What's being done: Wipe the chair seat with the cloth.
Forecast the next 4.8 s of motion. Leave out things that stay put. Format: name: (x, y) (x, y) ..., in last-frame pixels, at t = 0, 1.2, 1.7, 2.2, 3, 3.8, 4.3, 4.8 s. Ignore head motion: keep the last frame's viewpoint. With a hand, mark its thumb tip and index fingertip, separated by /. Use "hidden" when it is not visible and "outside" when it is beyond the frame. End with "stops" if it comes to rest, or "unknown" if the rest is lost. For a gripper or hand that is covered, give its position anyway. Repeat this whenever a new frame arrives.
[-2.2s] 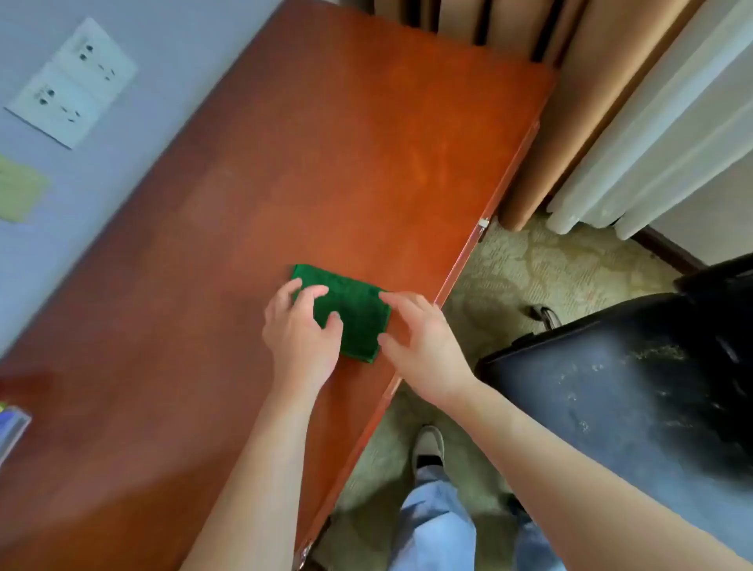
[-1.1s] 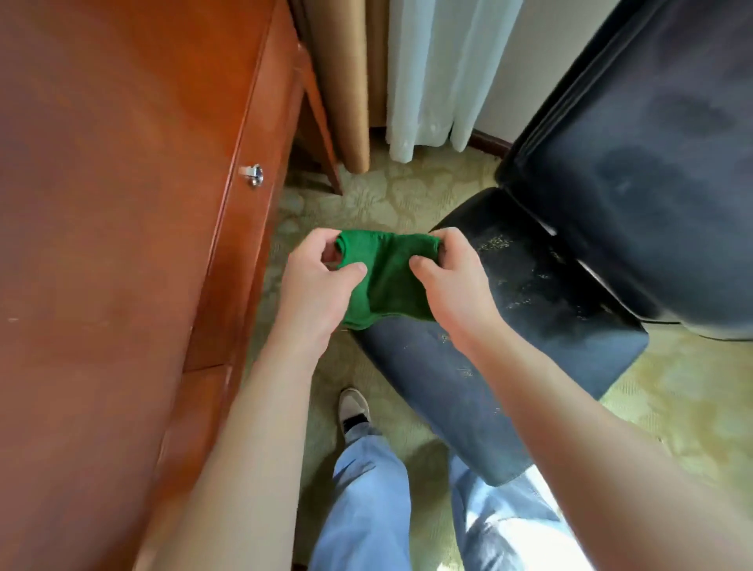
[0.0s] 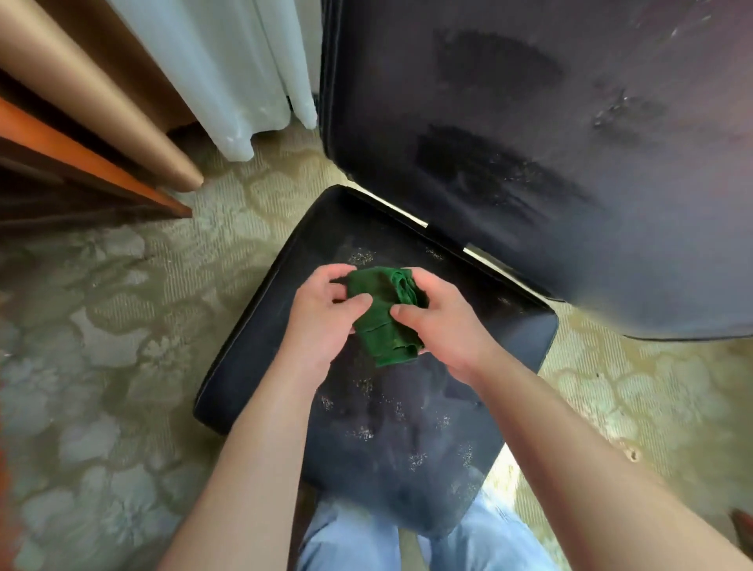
green cloth: (385, 313) (393, 230) (374, 233) (330, 289) (349, 222) (339, 223) (293, 303) (376, 250)
black leather swivel chair: (379, 353) (379, 341) (377, 340) (376, 339) (375, 343) (376, 340) (379, 339) (382, 338)
left hand: (368, 299)/(360, 271) (283, 282)/(282, 248) (286, 279)/(285, 244) (286, 278)/(282, 243) (285, 278)/(284, 243) (266, 291)/(282, 246) (261, 298)/(283, 252) (269, 292)/(282, 257)
right hand: (398, 308)/(384, 283) (403, 246)/(405, 219) (394, 246)/(379, 216) (351, 291)/(323, 277) (371, 232)/(346, 206) (363, 228)/(339, 197) (311, 300)/(285, 291) (396, 263)/(380, 229)

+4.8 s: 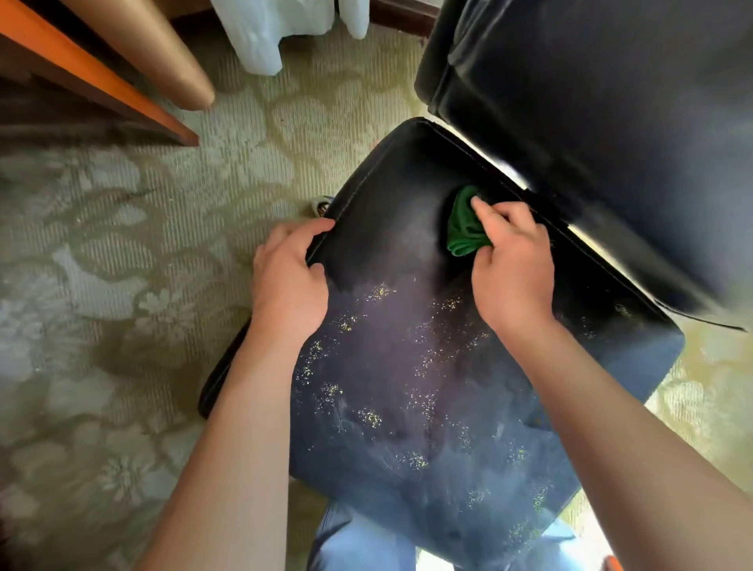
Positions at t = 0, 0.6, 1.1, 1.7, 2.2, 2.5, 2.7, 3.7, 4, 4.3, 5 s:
green cloth: (467, 224) (368, 305) (384, 271) (301, 385) (350, 252) (333, 263) (303, 308) (272, 364) (277, 453) (266, 337) (237, 379)
black leather swivel chair: (442, 336) (449, 344) (447, 348) (440, 358) (435, 358) (434, 359) (432, 359) (406, 379) (402, 384) (390, 397) (382, 392)
left hand: (307, 267)/(329, 219) (300, 286)/(305, 237) (249, 362)/(236, 328) (243, 352)/(244, 320) (227, 366)/(227, 340) (229, 362)/(230, 336) (229, 365)/(231, 336) (211, 426)/(199, 398) (209, 418)/(197, 388) (209, 422)/(193, 383) (226, 406)/(211, 344)
right hand: (496, 246)/(478, 194) (405, 318)/(369, 273) (405, 287)/(389, 242) (333, 390)/(294, 365) (386, 267)/(354, 219) (366, 273)/(334, 236) (336, 315)/(303, 290) (306, 362)/(260, 345) (293, 443)/(267, 442) (302, 334)/(249, 310) (241, 377)/(227, 359)

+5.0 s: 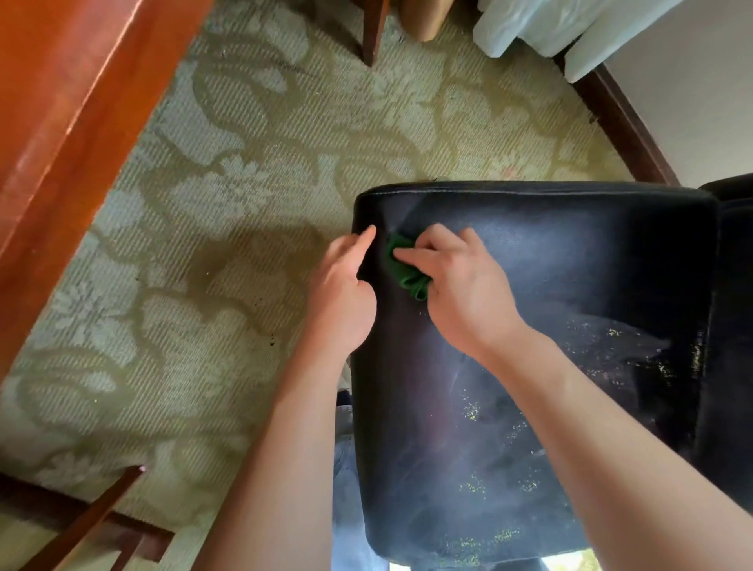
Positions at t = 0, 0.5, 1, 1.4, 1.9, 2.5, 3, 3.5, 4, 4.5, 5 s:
green cloth: (408, 267) (476, 228) (451, 248) (416, 387) (541, 281) (466, 365) (525, 272) (455, 389) (617, 305) (510, 423) (519, 357)
black leather swivel chair: (527, 359) (535, 366) (528, 365) (533, 362) (534, 361) (543, 354) (545, 356) (546, 355) (552, 350) stops
left hand: (349, 289)/(370, 226) (358, 296)/(376, 243) (357, 308)/(377, 246) (363, 313)/(376, 254) (407, 317)/(416, 263) (406, 315)/(415, 261) (409, 307)/(419, 253) (409, 305)/(422, 251) (464, 307)/(479, 261) stops
right hand: (438, 264)/(394, 246) (512, 254)/(477, 193) (466, 261)/(451, 226) (439, 375)/(399, 371) (547, 301)/(544, 260) (491, 372)/(453, 346) (543, 294)/(529, 250) (484, 388)/(440, 366) (635, 330)/(631, 285) (534, 423)/(495, 408) (544, 363)/(509, 339)

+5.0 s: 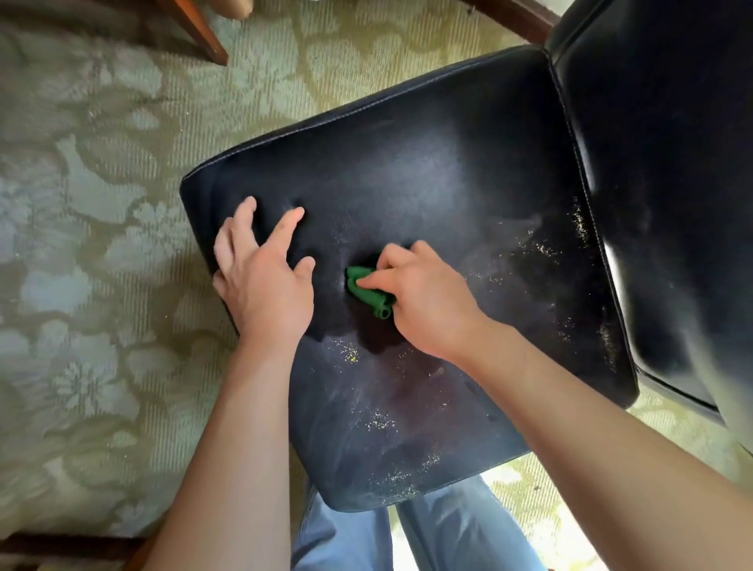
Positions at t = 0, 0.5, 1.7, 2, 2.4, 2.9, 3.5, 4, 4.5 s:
green cloth: (369, 291) (513, 207) (518, 280) (519, 307) (610, 262) (584, 239) (566, 197) (548, 255) (550, 207)
black leather swivel chair: (414, 268) (420, 273) (437, 264) (441, 267) (445, 267) (440, 260) stops
left hand: (307, 260)/(298, 211) (379, 262)/(375, 213) (428, 254)/(434, 194) (435, 248)/(435, 193) (460, 231)/(469, 169) (462, 226)/(472, 166) stops
right hand: (395, 287)/(354, 277) (542, 231)/(512, 183) (547, 301)/(514, 261) (535, 336)/(521, 285) (608, 289)/(633, 252) (586, 260)/(603, 223) (590, 236)/(590, 169) (574, 279)/(549, 236) (571, 233)/(554, 185)

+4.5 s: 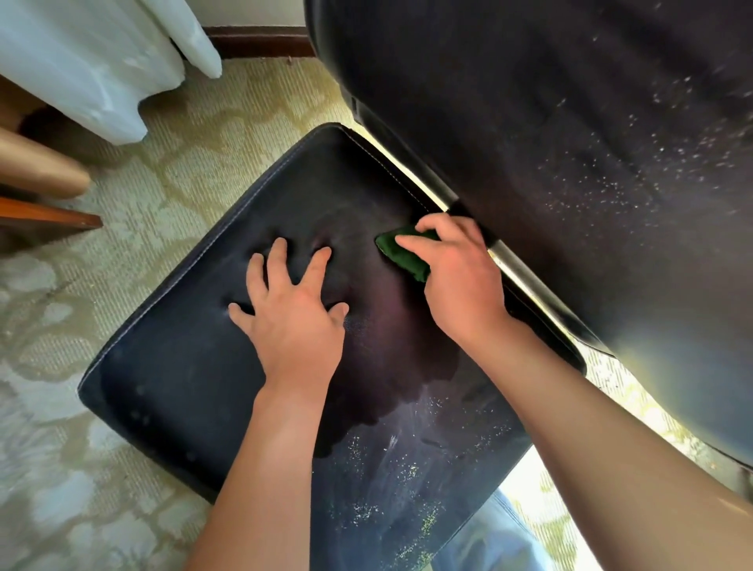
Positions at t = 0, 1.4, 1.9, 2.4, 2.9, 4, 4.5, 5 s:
green cloth: (406, 253) (453, 403) (574, 355) (491, 370) (530, 330) (464, 436) (504, 387) (406, 427)
black leather swivel chair: (335, 350) (355, 351) (351, 351) (351, 349) (352, 351) (350, 352) (350, 374) (339, 386)
left hand: (344, 305)/(322, 247) (394, 343)/(392, 291) (416, 354)/(419, 305) (416, 352)/(423, 303) (413, 351)/(420, 302) (408, 370)/(409, 323) (323, 475)/(296, 437) (299, 503)/(258, 474)
right hand: (436, 267)/(399, 233) (472, 405)/(438, 381) (588, 381)/(583, 346) (509, 388)/(491, 349) (540, 356)/(535, 309) (476, 458)/(455, 412) (522, 407)/(508, 363) (431, 445)/(396, 409)

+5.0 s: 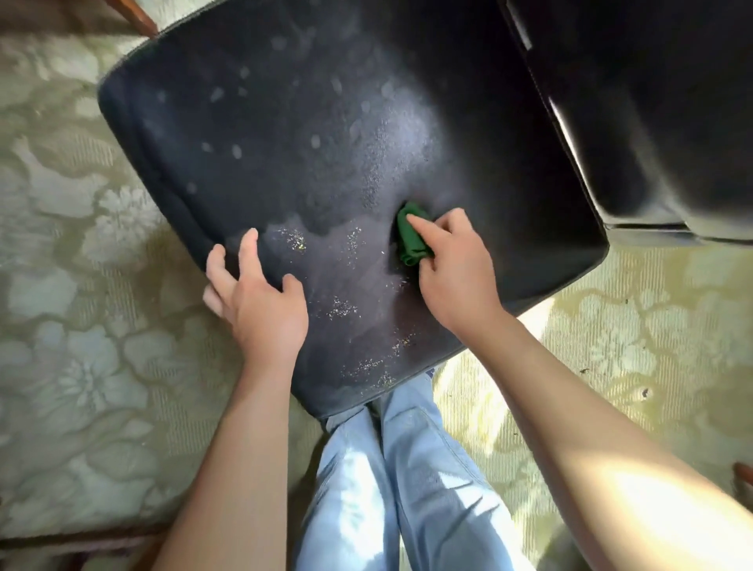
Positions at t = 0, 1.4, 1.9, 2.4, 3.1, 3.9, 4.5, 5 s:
green cloth: (413, 234) (507, 282) (431, 308) (445, 309) (432, 269) (314, 301) (298, 159) (273, 246)
black leather swivel chair: (359, 171) (354, 183) (351, 193) (351, 190) (346, 186) (343, 163) (351, 161) (350, 161)
left hand: (283, 275)/(252, 229) (279, 323)/(258, 274) (290, 327)/(271, 284) (292, 324)/(271, 284) (278, 322)/(271, 283) (268, 318)/(258, 275) (238, 295)/(199, 250) (240, 295)/(205, 247)
right hand: (432, 257)/(408, 214) (519, 313)/(515, 257) (445, 341)/(444, 287) (458, 338)/(457, 285) (443, 294)/(441, 244) (343, 314)/(310, 278) (334, 168)/(288, 129) (296, 239)/(263, 231)

